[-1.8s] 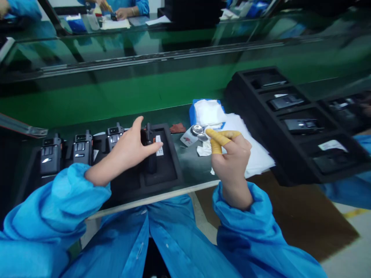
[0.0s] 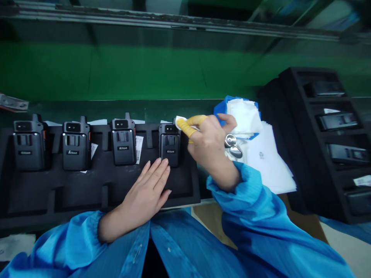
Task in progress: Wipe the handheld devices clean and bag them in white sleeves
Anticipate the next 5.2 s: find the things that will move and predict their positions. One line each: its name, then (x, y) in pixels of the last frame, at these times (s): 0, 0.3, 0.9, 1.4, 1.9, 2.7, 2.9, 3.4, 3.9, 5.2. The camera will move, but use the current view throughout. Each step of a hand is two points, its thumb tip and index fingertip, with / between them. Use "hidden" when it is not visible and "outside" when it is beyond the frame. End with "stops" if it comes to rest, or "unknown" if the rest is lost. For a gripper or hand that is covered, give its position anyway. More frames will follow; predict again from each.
small folded white wipe: (180, 121) (168, 123) (166, 129) (188, 122) (193, 128) (166, 147) (178, 150) (229, 138) (144, 119) (144, 117)
left hand: (167, 186)/(171, 168) (167, 186)/(171, 168) (166, 186)/(173, 167) (166, 186)/(173, 167) (166, 187)/(176, 167) (167, 187)/(172, 170) (167, 187)/(173, 170) (157, 191)/(162, 172) (131, 184)/(132, 166) (130, 184)/(133, 167)
right hand: (191, 128)/(179, 131) (177, 129)/(172, 136) (178, 135)/(171, 141) (195, 129)/(186, 133) (204, 140)/(191, 137) (175, 156)/(172, 162) (189, 159)/(181, 162) (242, 150)/(231, 147) (157, 127)/(146, 123) (149, 124)/(146, 130)

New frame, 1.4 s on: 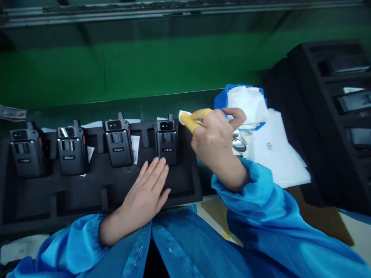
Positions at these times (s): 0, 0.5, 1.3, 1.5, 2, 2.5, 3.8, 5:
small folded white wipe: (184, 117) (189, 123) (162, 145) (175, 148) (229, 131) (136, 118) (137, 115) (137, 122)
left hand: (165, 185)/(170, 165) (165, 186)/(173, 165) (166, 186)/(170, 169) (166, 186)/(171, 169) (155, 191)/(159, 172) (129, 185)/(129, 167) stops
right hand: (192, 124)/(183, 129) (202, 135)/(188, 133) (172, 154)/(170, 160) (186, 156)/(179, 160) (245, 143)/(233, 140) (149, 126)/(139, 122) (142, 123)/(141, 129) (146, 127)/(145, 135)

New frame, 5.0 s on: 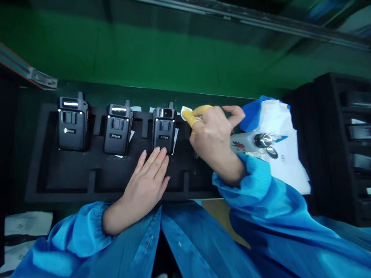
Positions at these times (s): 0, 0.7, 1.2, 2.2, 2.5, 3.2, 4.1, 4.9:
small folded white wipe: (185, 112) (165, 133) (158, 131) (311, 139) (273, 135) (135, 105) (126, 104) (144, 106)
left hand: (166, 174)/(172, 155) (166, 173)/(168, 156) (166, 172)/(168, 156) (168, 196)/(167, 185) (168, 195)/(170, 187) (127, 170)/(125, 155) stops
right hand: (197, 119)/(187, 126) (172, 142)/(170, 149) (168, 142)/(166, 149) (306, 154)/(297, 146) (284, 150)/(273, 146) (147, 109)/(137, 110) (134, 110)/(132, 117) (152, 109)/(150, 116)

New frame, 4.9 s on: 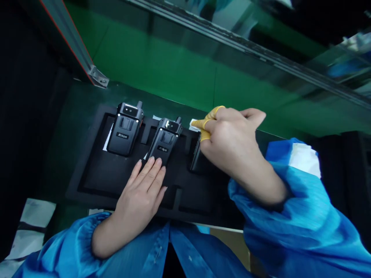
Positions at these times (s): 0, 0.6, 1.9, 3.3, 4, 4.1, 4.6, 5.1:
small folded white wipe: (194, 124) (180, 121) (163, 144) (122, 109) (133, 105) (146, 102) (135, 111) (111, 131)
left hand: (163, 183)/(166, 168) (163, 183)/(166, 168) (160, 182)/(162, 164) (130, 167)/(129, 152) stops
right hand: (204, 130)/(196, 135) (190, 133)/(181, 141) (171, 153)/(167, 161) (134, 114)/(135, 125) (146, 111)/(150, 123) (156, 107)/(158, 119) (147, 116)/(148, 127) (125, 137)/(134, 145)

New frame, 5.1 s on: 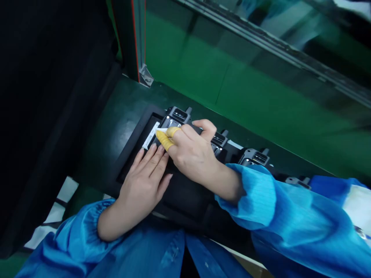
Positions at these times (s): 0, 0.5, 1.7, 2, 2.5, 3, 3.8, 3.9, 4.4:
small folded white wipe: (161, 132) (161, 130) (298, 250) (298, 257) stops
small folded white wipe: hidden hidden hidden (305, 233) (350, 226) (318, 193) (307, 181) (309, 184) (291, 207)
left hand: (168, 172)/(169, 155) (168, 172)/(169, 155) (228, 219)/(309, 245) (270, 250)/outside (277, 248)/(287, 234) (273, 241)/(282, 228) (275, 242)/(281, 228) (276, 242)/(282, 229) (270, 240)/(278, 227)
right hand: (173, 140)/(174, 149) (171, 140)/(169, 146) (306, 263)/(294, 250) (317, 250)/(299, 236) (364, 245)/(344, 231) (344, 211)/(307, 202) (320, 196)/(293, 197) (327, 203)/(297, 201) (310, 225)/(288, 221)

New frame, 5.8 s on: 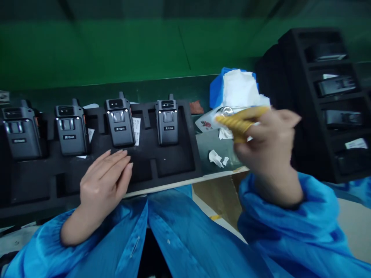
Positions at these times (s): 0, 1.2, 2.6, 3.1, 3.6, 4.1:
small folded white wipe: (217, 118) (123, 106) (136, 113) (136, 126) (107, 104) (81, 115)
left hand: (129, 166)/(134, 160) (130, 163)/(132, 149) (130, 163)/(131, 148) (129, 163)/(130, 149) (88, 168)/(84, 151) (86, 167)/(81, 152)
right hand: (233, 132)/(217, 130) (127, 107)/(130, 114) (146, 118)/(145, 126) (144, 131)/(145, 139) (115, 109)/(114, 112) (85, 112)/(97, 122)

